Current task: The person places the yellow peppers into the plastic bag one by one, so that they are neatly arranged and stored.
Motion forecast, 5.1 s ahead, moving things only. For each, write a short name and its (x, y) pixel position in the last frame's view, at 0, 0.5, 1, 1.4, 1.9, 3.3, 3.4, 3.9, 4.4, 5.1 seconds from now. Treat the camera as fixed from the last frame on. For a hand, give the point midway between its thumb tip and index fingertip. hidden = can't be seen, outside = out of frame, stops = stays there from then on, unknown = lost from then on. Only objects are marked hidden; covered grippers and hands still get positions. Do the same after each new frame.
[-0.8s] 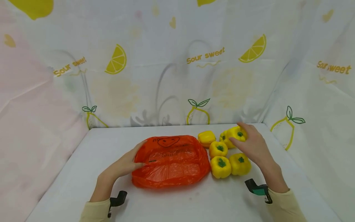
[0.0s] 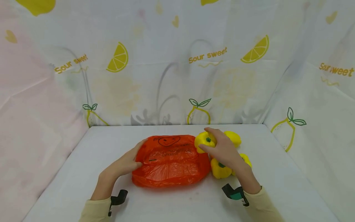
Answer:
yellow bell pepper: (205, 142) (182, 145) (168, 149) (160, 150) (156, 150) stops
right hand: (199, 137) (175, 140) (160, 146) (153, 148) (153, 149) (172, 137) (175, 136) (193, 135) (207, 141) (211, 149)

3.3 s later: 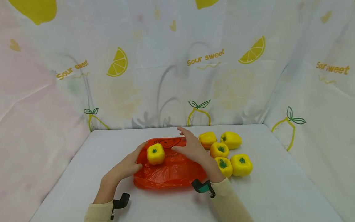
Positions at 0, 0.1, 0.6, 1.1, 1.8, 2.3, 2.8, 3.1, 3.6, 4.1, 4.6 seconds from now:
yellow bell pepper: (219, 150) (219, 150) (219, 150) (219, 150) (215, 148) (214, 143) (200, 146) (189, 151) (181, 152) (175, 152) (171, 151)
right hand: (172, 138) (175, 137) (193, 136) (207, 141) (211, 150) (210, 142) (194, 145) (185, 150) (177, 150) (171, 153) (169, 150)

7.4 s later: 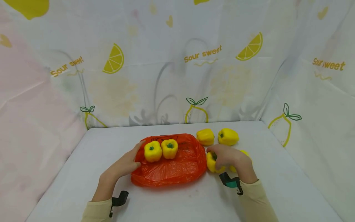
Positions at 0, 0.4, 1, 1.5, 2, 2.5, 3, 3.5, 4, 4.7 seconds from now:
yellow bell pepper: (215, 162) (211, 153) (191, 145) (186, 148) stops
yellow bell pepper: (240, 160) (240, 160) (240, 160) (240, 160) (240, 160) (240, 160) (240, 160) (240, 160) (240, 160) (226, 156)
right hand: (209, 162) (207, 151) (188, 144) (182, 147) (182, 146) (183, 147) (195, 146) (215, 151) (232, 158) (223, 155)

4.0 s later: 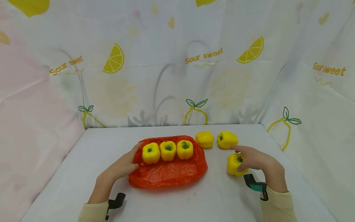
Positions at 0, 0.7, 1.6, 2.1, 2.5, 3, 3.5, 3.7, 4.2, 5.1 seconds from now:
yellow bell pepper: (237, 165) (227, 160) (206, 152) (189, 158) (177, 163) (159, 170) (151, 169) stops
right hand: (231, 161) (222, 158) (203, 151) (185, 157) (171, 163) (152, 170) (146, 172) (147, 172) (152, 169) (178, 144)

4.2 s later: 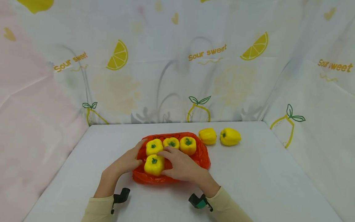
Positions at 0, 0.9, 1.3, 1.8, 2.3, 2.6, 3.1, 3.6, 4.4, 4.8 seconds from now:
yellow bell pepper: (207, 136) (207, 136) (207, 136) (206, 136) (205, 137) (205, 137) (207, 136) (202, 136) (180, 160) (175, 164)
right hand: (156, 165) (182, 141) (196, 135) (204, 137) (203, 138) (203, 138) (205, 135) (199, 135) (177, 160) (171, 162)

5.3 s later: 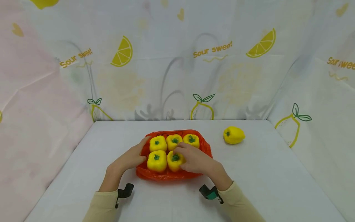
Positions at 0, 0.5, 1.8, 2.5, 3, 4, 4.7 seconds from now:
yellow bell pepper: (234, 136) (234, 136) (230, 135) (232, 136) (230, 137) (215, 140) (199, 154)
right hand: (173, 161) (178, 156) (224, 134) (230, 136) (228, 136) (212, 140) (196, 152)

